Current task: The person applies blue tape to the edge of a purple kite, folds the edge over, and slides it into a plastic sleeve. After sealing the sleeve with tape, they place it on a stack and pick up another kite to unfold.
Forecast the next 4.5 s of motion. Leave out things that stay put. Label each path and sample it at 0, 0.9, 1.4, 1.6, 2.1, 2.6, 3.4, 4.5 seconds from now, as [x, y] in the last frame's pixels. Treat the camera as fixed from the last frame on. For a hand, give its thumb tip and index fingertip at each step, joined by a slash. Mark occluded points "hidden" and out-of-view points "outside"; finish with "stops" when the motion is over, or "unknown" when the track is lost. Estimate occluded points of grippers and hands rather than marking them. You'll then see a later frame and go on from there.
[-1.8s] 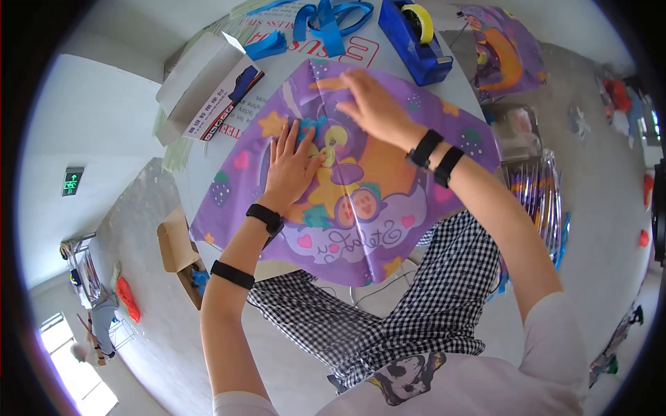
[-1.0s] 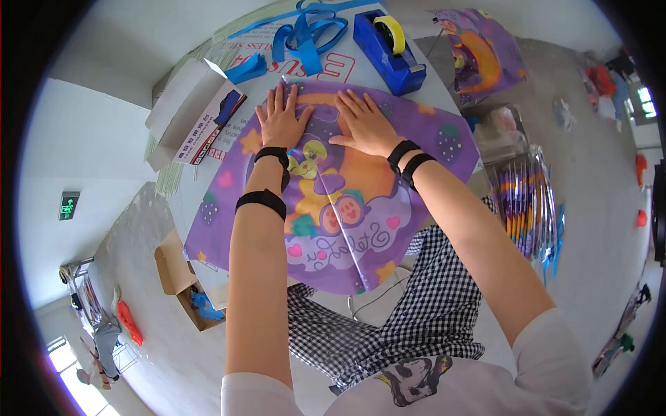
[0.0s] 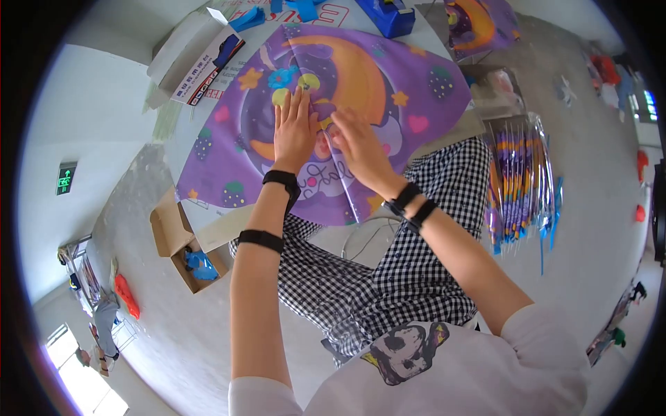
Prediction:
left hand: [317, 116]/[304, 92] [310, 140]/[297, 109] [322, 159]/[307, 125] [320, 162]/[307, 129] [264, 148]/[247, 128] [318, 88]/[304, 67] [321, 117]/[302, 94] unknown
right hand: [332, 141]/[337, 113] [338, 136]/[344, 105] [332, 128]/[340, 97] [336, 126]/[345, 95] [348, 122]/[358, 93] [349, 121]/[358, 92] [350, 119]/[361, 87] [342, 21]/outside

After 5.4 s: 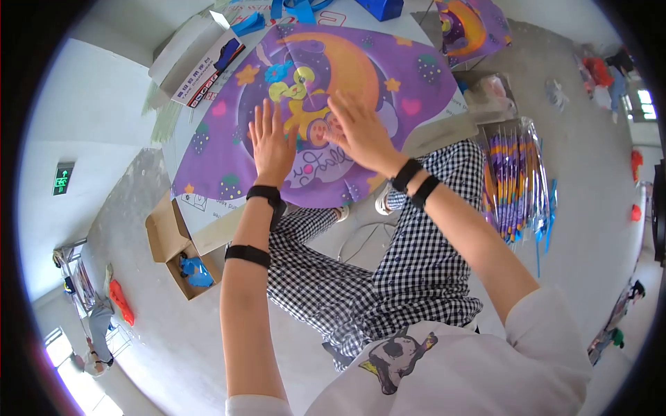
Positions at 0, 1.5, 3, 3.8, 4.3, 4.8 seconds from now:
left hand: [296, 125]/[276, 104] [315, 160]/[298, 133] [305, 151]/[279, 125] [178, 131]/[175, 132] [185, 123]/[184, 126] [143, 178]/[142, 178]
right hand: [327, 134]/[335, 96] [328, 157]/[334, 122] [362, 118]/[382, 84] [394, 118]/[404, 100] [395, 119]/[403, 105] [395, 118]/[403, 108]

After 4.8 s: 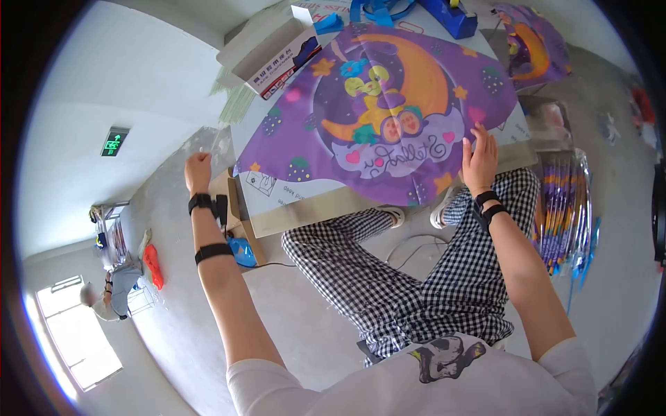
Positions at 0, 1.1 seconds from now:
thin pale kite rod: [226, 120] [287, 116]
left hand: [208, 156]/[207, 156] [258, 190]/[256, 186]

